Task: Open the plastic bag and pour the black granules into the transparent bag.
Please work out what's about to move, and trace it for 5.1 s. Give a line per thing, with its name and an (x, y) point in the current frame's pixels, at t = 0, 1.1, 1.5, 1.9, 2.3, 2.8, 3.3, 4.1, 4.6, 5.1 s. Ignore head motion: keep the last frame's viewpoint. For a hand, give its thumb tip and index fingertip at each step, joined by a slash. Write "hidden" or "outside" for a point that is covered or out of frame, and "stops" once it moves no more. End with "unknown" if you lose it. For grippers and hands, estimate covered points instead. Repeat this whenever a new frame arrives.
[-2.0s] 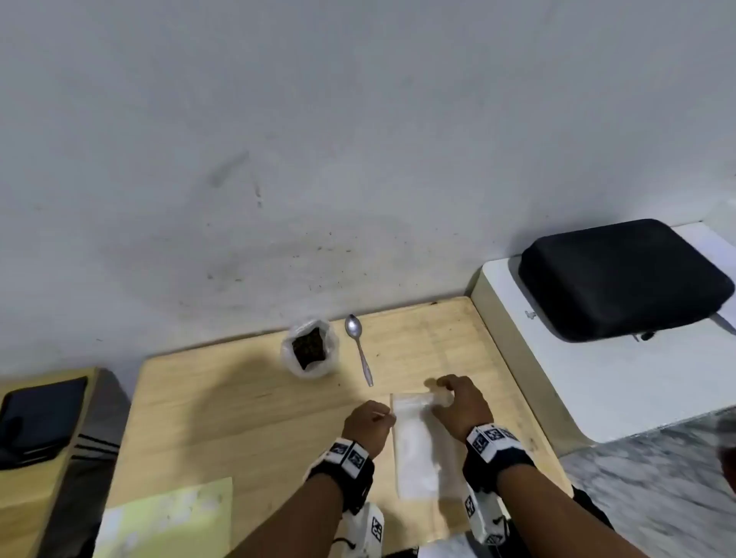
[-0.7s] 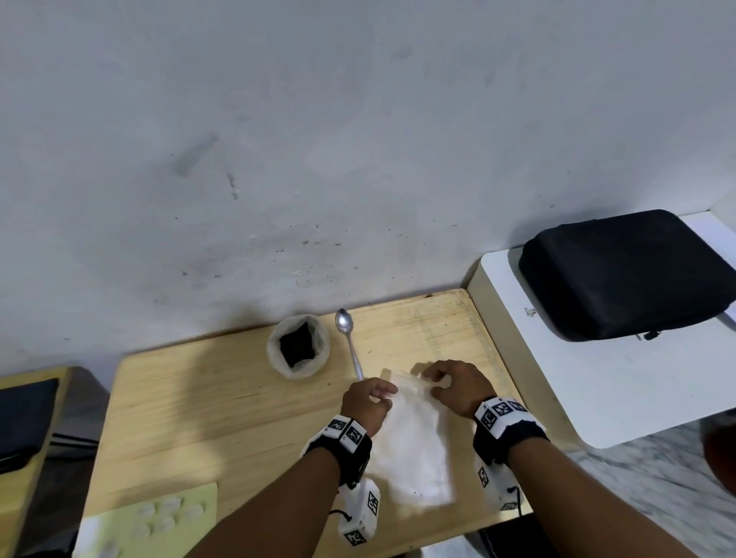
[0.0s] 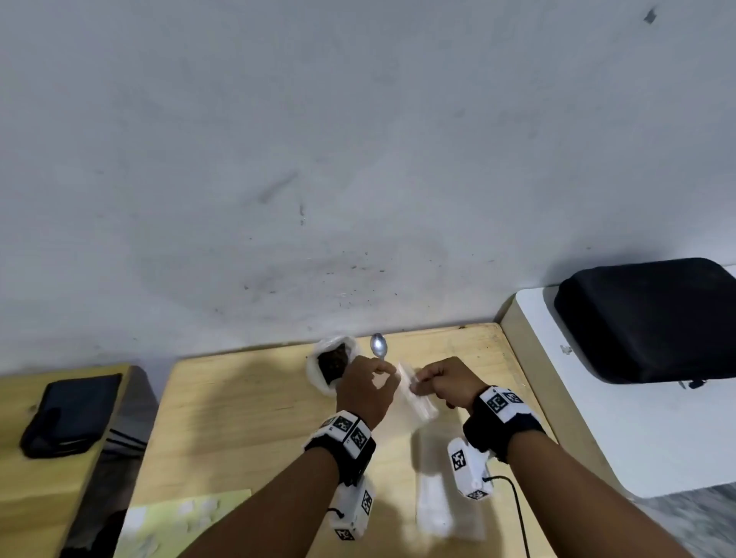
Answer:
transparent zip bag: (412, 397) (320, 387) (325, 371) (320, 353) (325, 366) (320, 367) (306, 373) (316, 389) stops
metal spoon: (381, 356) (381, 356) (381, 356) (381, 356) (381, 356) (382, 362) (383, 369) (381, 366) (403, 336) (364, 353)
left hand: (400, 377)/(397, 378) (304, 356)/(310, 364) (314, 349)/(305, 369) (341, 374)/(298, 308) (340, 398)/(311, 319) (340, 392)/(317, 335) (324, 387)/(297, 355) (335, 391)/(312, 360) (337, 389)/(311, 365) (337, 395)/(312, 367)
right hand: (415, 391)/(415, 387) (317, 356)/(318, 359) (336, 337)/(337, 340) (341, 330)/(326, 333) (345, 356)/(314, 354) (332, 362)/(319, 360) (376, 366)/(381, 364) (387, 382)/(388, 388) (410, 336)/(413, 338) (369, 351)/(375, 357)

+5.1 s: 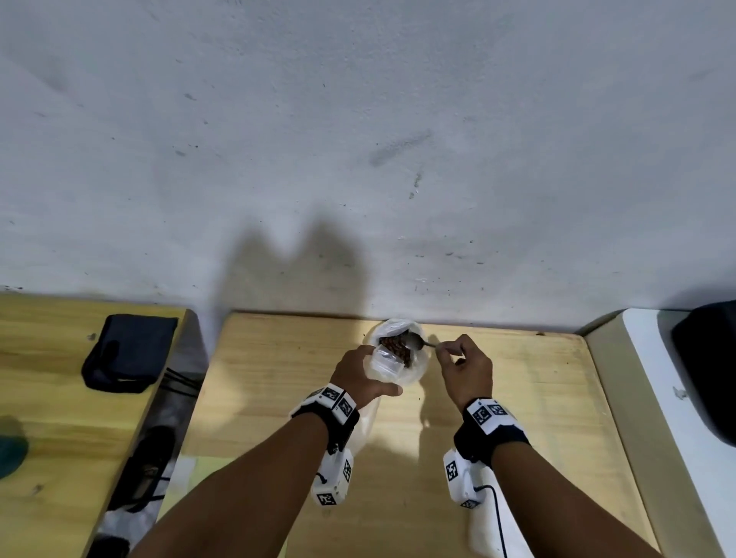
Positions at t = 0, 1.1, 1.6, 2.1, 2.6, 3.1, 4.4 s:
metal spoon: (429, 344) (445, 352) (424, 356) (429, 341) (421, 351) (443, 349) (420, 348)
right hand: (440, 347)/(447, 356) (461, 353)/(463, 358) (428, 354)/(445, 362) (435, 347)/(446, 357) (420, 357)/(439, 367) (451, 355)/(468, 362) (422, 353)/(436, 365)

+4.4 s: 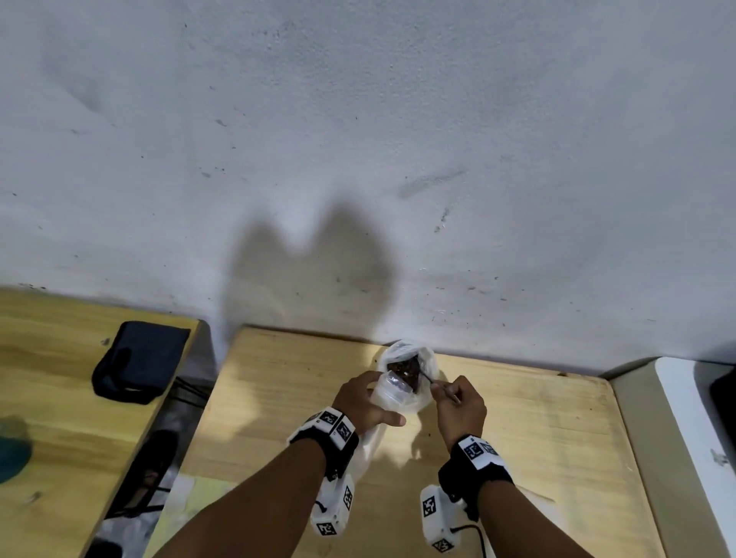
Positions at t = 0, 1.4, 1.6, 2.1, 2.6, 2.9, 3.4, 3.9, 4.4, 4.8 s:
transparent zip bag: (384, 405) (391, 409) (388, 410) (375, 406) (390, 397) (399, 411) (410, 398) (413, 396) (417, 397) (410, 398)
metal spoon: (434, 383) (436, 406) (450, 396) (434, 391) (440, 401) (444, 407) stops
left hand: (405, 420)/(385, 375) (409, 431)/(379, 379) (409, 431)/(379, 379) (401, 430)/(371, 375) (420, 412)/(397, 346) (412, 365)/(392, 332) (403, 343)/(396, 347) (408, 346)/(408, 349) (398, 340)/(410, 348) (384, 339)/(399, 353)
right hand: (435, 388)/(449, 402) (450, 420)/(468, 433) (464, 400)/(478, 412) (442, 403)/(444, 405) (436, 397)/(411, 384) (429, 372)/(437, 370) (425, 352)/(430, 353) (423, 351)/(430, 352) (444, 351)/(461, 357) (444, 353)/(452, 357)

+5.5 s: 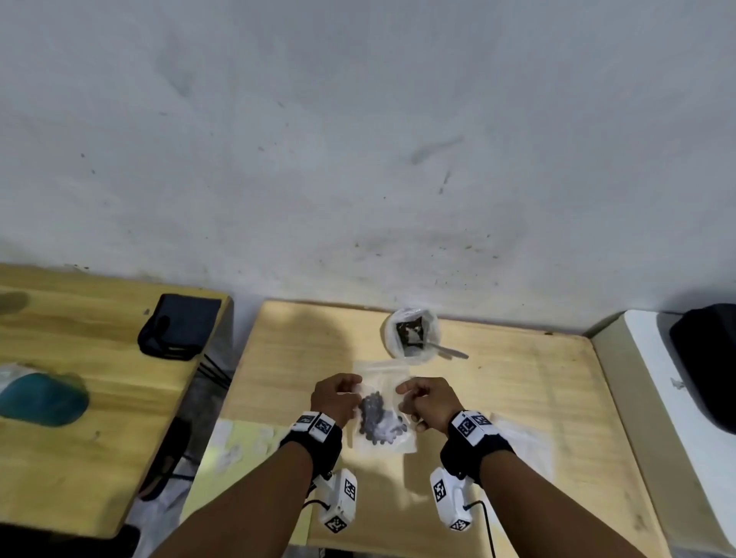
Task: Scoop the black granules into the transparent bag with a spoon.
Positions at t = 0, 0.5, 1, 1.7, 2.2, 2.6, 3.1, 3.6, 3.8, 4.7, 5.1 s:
transparent zip bag: (384, 408) (360, 422) (372, 426) stops
transparent zip bag: (523, 451) (523, 451) (523, 451) (559, 467) (561, 466) (547, 449) (473, 397) (423, 365) (418, 366) (428, 351) (432, 358)
left hand: (356, 401)/(362, 384) (341, 406)/(341, 390) (438, 424)/(443, 420) (502, 442)/(505, 436) (504, 446)/(509, 437) (494, 421)/(509, 421) (444, 370)/(446, 368) (397, 346)/(403, 358) (396, 338)/(395, 357) (437, 384)/(405, 306) (437, 393)/(414, 317)
right hand: (409, 408)/(400, 398) (383, 429)/(377, 407) (503, 439)/(504, 431) (549, 453)/(561, 457) (567, 452)/(560, 441) (554, 450)/(556, 433) (473, 395)/(474, 387) (410, 349)/(420, 352) (404, 348)/(417, 348) (435, 341)/(421, 339) (430, 355)/(434, 360)

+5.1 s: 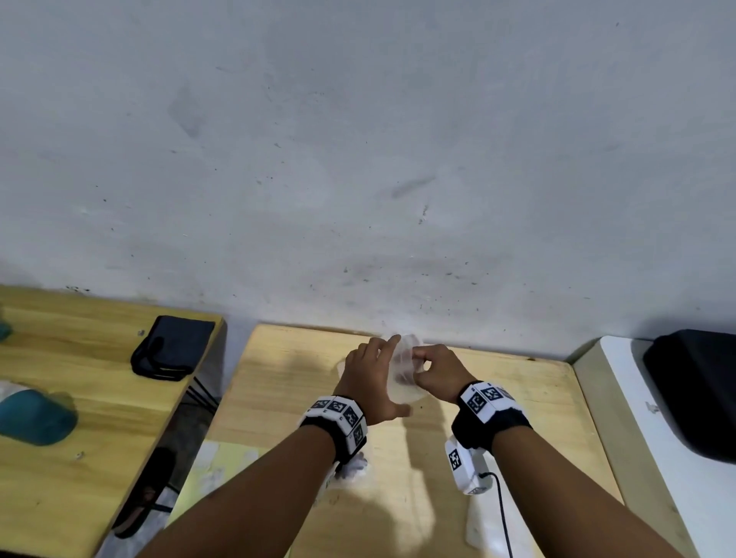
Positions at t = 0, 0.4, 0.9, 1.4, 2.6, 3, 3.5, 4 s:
transparent zip bag: (404, 370) (394, 381) (371, 383) (386, 371) (386, 368) (386, 366) (389, 369) (387, 372)
metal spoon: hidden hidden (422, 368) (426, 342) (442, 350) (440, 346) (424, 361) (435, 360)
left hand: (416, 412)/(396, 338) (402, 407)/(391, 359) (391, 386)/(373, 371) (402, 378)/(379, 358) (403, 381)/(379, 352) (401, 379)/(378, 354) (401, 384)/(382, 355) (402, 385)/(381, 353)
right hand: (411, 375)/(414, 379) (407, 384)/(401, 383) (429, 373)/(447, 368) (435, 349)/(441, 350) (452, 352)/(459, 354) (448, 350)/(457, 355) (426, 365)/(435, 369) (444, 370)/(448, 372)

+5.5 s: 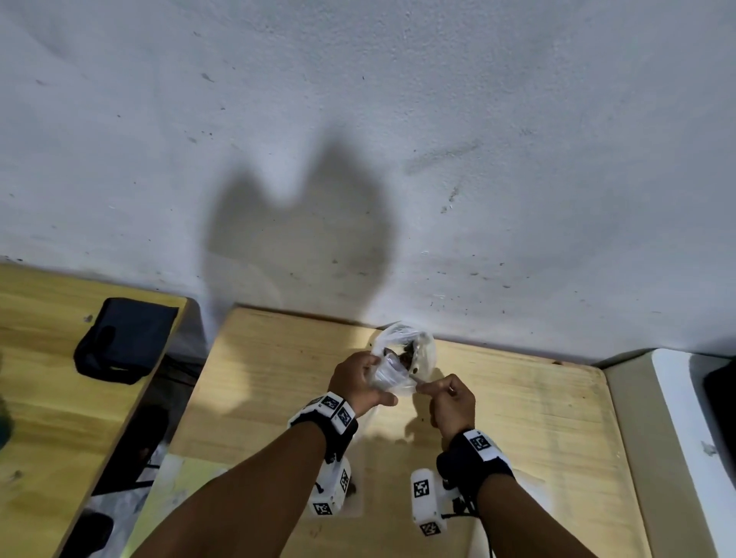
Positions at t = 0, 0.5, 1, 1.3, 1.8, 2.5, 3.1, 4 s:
transparent zip bag: (384, 380) (382, 384) (387, 388) (384, 387) (376, 388) (398, 397) (410, 393) (409, 390)
metal spoon: (421, 382) (446, 376) (439, 393) (456, 371) (429, 386) hidden hidden hidden
left hand: (398, 402)/(378, 360) (399, 408)/(374, 359) (400, 411)/(377, 367) (405, 412)/(374, 368) (402, 405)/(376, 360) (388, 342)/(376, 347) (406, 337)/(404, 348) (391, 328)/(401, 342)
right hand: (425, 394)/(434, 396) (467, 394)/(483, 395) (458, 403)/(476, 414) (468, 381)/(477, 390) (441, 382)/(448, 371) (431, 352)/(442, 331) (425, 344)/(427, 344) (435, 342)/(456, 361)

